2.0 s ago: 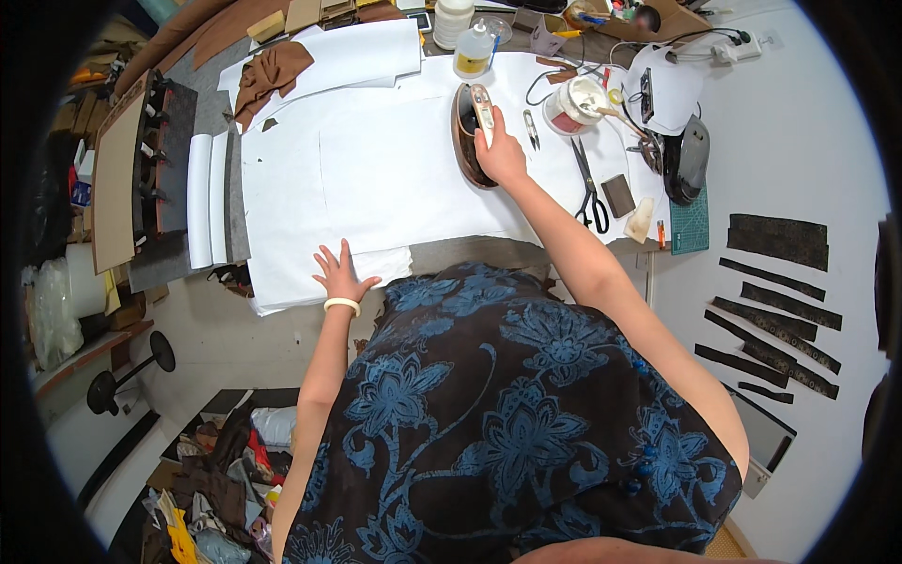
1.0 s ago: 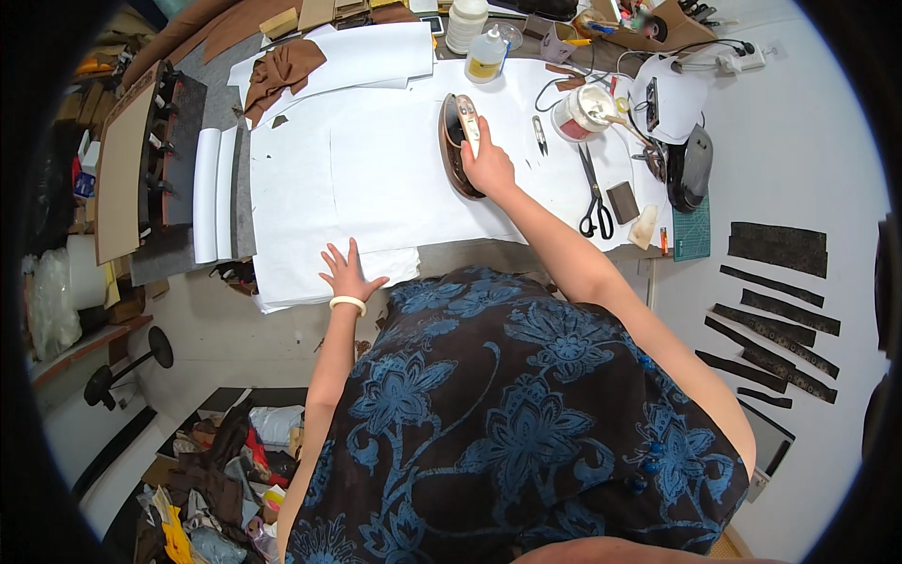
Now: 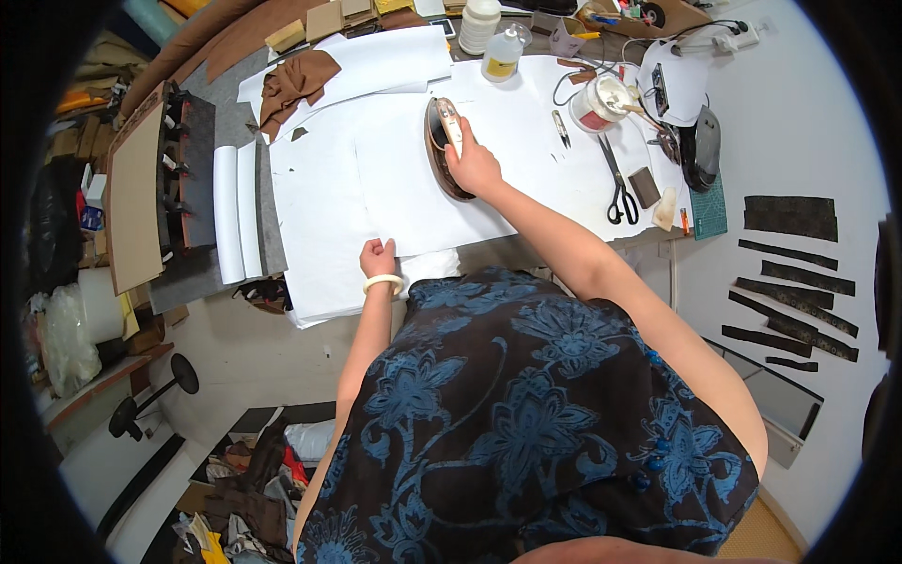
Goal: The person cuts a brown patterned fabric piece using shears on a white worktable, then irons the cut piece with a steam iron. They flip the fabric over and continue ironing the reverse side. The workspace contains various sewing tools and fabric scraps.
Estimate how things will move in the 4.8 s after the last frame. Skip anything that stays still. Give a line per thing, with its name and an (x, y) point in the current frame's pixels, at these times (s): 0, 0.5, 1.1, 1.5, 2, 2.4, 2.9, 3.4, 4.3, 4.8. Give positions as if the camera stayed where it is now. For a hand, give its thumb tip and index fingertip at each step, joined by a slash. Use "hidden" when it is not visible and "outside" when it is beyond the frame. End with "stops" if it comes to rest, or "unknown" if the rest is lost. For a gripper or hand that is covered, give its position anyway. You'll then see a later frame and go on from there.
brown steam iron with white handle: (450, 148) (403, 146) (376, 147) (383, 202) (396, 237) (395, 238) (414, 235) (448, 227) (517, 212) (509, 216)
left hand: (391, 240)/(385, 243) (402, 253)/(397, 250) (399, 263)/(398, 257) (395, 268)/(393, 259) (378, 288)/(374, 281) (379, 288)/(376, 281) (379, 279)/(376, 271) (406, 266)/(395, 238) (445, 268)/(438, 236) (451, 273)/(443, 243)
right hand: (448, 148)/(467, 118) (410, 144)/(403, 114) (393, 130)/(371, 113) (405, 187)/(379, 170) (425, 224)/(393, 212) (420, 231)/(392, 213) (433, 234)/(423, 213) (467, 232)/(457, 210) (541, 218)/(531, 197) (526, 225)/(521, 204)

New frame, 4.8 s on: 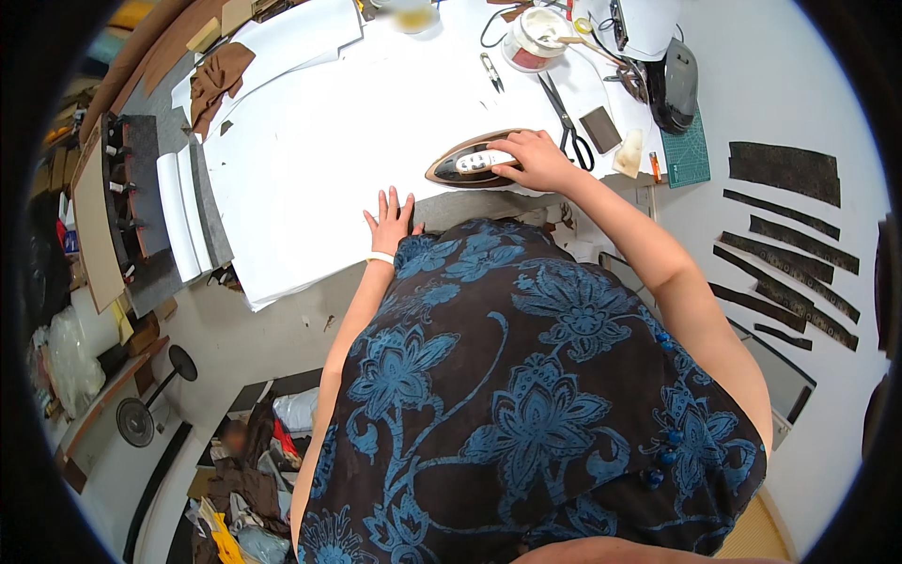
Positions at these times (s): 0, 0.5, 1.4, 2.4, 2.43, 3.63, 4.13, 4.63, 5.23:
brown steam iron with white handle: (479, 161) (450, 151) (408, 158) (380, 165) (378, 166) (395, 138) (447, 115) (488, 81) (443, 129)
right hand: (499, 170)/(492, 147) (467, 156)/(461, 134) (422, 161)/(415, 139) (390, 170)/(382, 146) (388, 172)/(380, 147) (395, 138)/(409, 116) (448, 110)/(465, 95) (487, 69)/(507, 60) (460, 125)/(448, 102)

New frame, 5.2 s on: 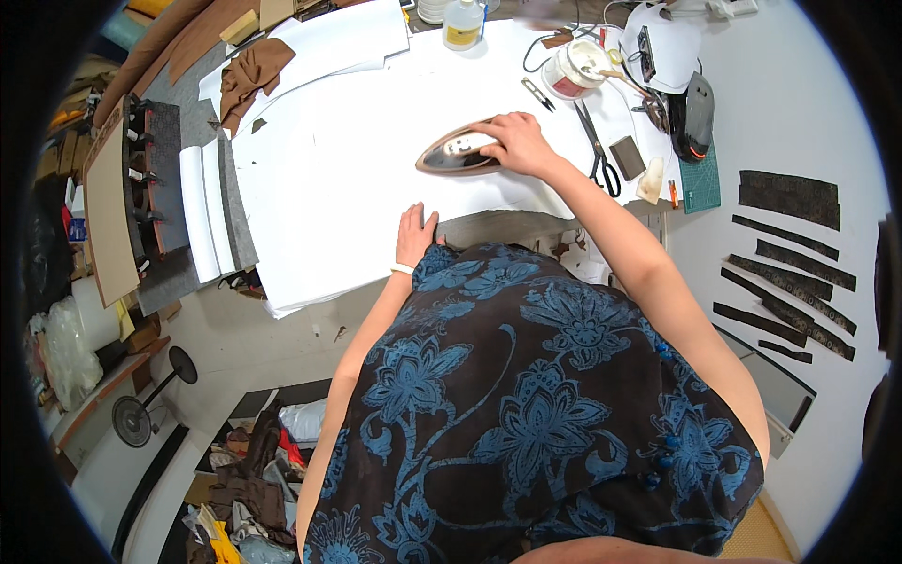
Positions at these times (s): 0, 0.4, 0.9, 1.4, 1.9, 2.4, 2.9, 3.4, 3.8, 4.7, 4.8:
brown steam iron with white handle: (468, 151) (453, 121) (438, 85) (423, 159) (395, 129) (382, 96) (383, 178) (354, 138) (347, 110) (359, 171) (364, 176)
left hand: (439, 237)/(435, 213) (440, 240)/(435, 214) (438, 246)/(428, 220) (432, 245)/(421, 222) (433, 246)/(426, 226) (437, 249)/(431, 228) (438, 249)/(431, 229) (441, 249)/(438, 228) stops
right hand: (484, 149)/(473, 126) (469, 114)/(456, 95) (449, 72)/(442, 55) (434, 154)/(424, 136) (405, 118)/(397, 103) (385, 84)/(383, 69) (386, 183)/(373, 168) (352, 131)/(346, 116) (342, 101)/(347, 85) (337, 161)/(364, 151) (338, 170)/(366, 157)

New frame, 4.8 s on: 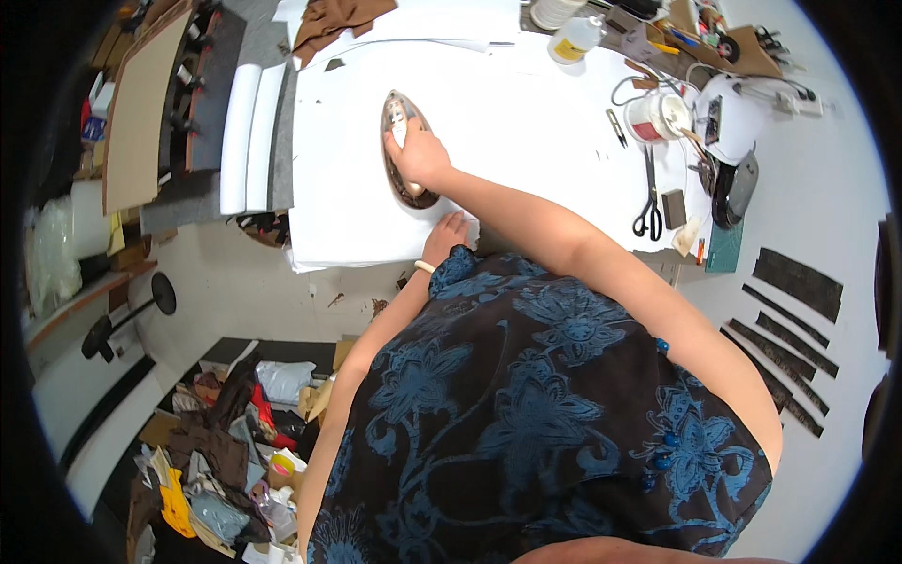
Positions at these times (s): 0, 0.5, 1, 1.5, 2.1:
brown steam iron with white handle: (409, 148) (507, 127) (560, 125) (557, 174) (726, 203)
left hand: (464, 239)/(466, 221) (469, 227)/(464, 198) (449, 226)/(445, 197) (437, 222)/(433, 195) (356, 184)/(341, 199)
right hand: (387, 135)/(414, 131) (499, 108)/(516, 106) (562, 105)/(574, 109) (556, 168)/(572, 166) (732, 218)/(728, 225)

